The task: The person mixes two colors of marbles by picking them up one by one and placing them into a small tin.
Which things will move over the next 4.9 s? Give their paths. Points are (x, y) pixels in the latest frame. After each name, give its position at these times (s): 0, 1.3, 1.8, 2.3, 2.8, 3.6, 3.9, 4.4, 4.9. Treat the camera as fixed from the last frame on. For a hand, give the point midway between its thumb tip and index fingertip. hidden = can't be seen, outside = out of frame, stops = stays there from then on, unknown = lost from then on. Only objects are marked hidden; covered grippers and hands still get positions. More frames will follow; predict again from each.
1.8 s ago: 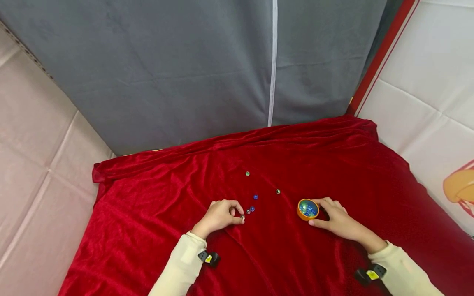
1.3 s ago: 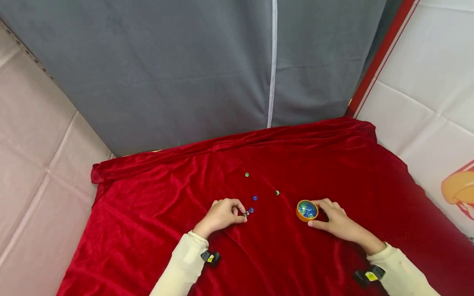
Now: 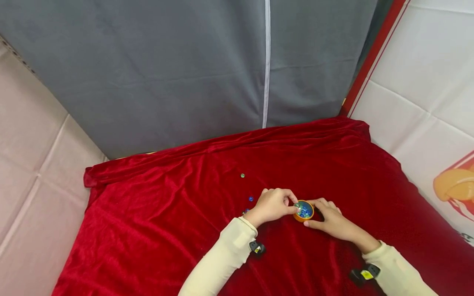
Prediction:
dark glass marble: (244, 214) (244, 214) (244, 214) (244, 214) (244, 214) (244, 212) (245, 211) (256, 203) (279, 200)
left hand: (299, 209) (275, 205) (255, 204) (247, 212) (246, 217) (245, 216) (246, 215) (257, 206) (280, 202)

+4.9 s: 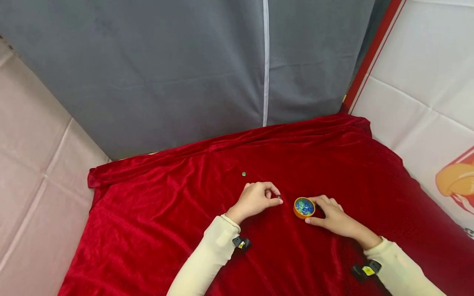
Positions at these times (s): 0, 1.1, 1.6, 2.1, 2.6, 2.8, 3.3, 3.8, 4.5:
blue glass marble: (249, 209) (249, 209) (249, 209) (249, 209) (249, 209) (249, 209) (249, 208) (256, 202) (297, 200)
left hand: (281, 200) (293, 202) (272, 195) (257, 202) (251, 211) (251, 213) (249, 213) (257, 206) (298, 203)

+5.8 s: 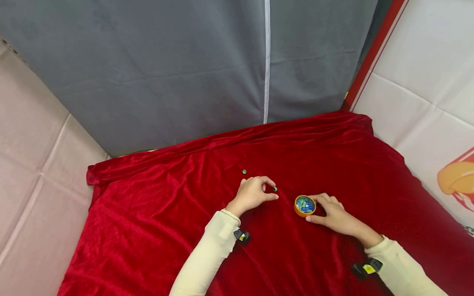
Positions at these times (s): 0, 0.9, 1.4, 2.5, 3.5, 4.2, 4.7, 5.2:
blue glass marble: (253, 195) (253, 195) (253, 194) (260, 195) (297, 200) hidden hidden hidden
left hand: (277, 193) (253, 192) (253, 197) (260, 198) (298, 203) (305, 204) (297, 197) (286, 190)

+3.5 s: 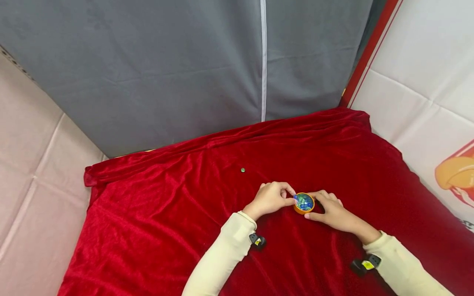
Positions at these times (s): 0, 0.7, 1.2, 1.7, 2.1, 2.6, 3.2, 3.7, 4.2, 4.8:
green and white marble: (274, 187) (274, 187) (274, 187) (274, 187) (274, 187) (274, 186) (275, 187) (275, 188) (279, 188) (300, 192)
left hand: (297, 201) (304, 202) (296, 195) (285, 188) (277, 187) (275, 189) (275, 189) (275, 190) (279, 190) (301, 195)

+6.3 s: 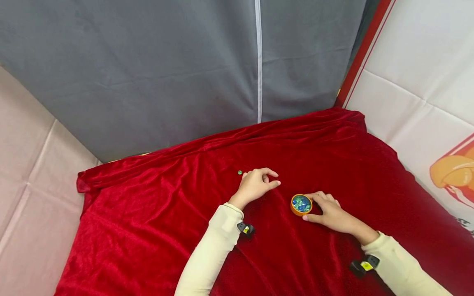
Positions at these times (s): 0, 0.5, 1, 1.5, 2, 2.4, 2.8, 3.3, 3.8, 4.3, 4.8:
green glass marble: (240, 172) (240, 172) (240, 172) (240, 172) (240, 172) (240, 172) (241, 171) (250, 171) (282, 184) (297, 197) hidden
left hand: (279, 180) (254, 168) (244, 169) (241, 173) (240, 173) (240, 174) (241, 173) (251, 173) (283, 187) (300, 199) (302, 202)

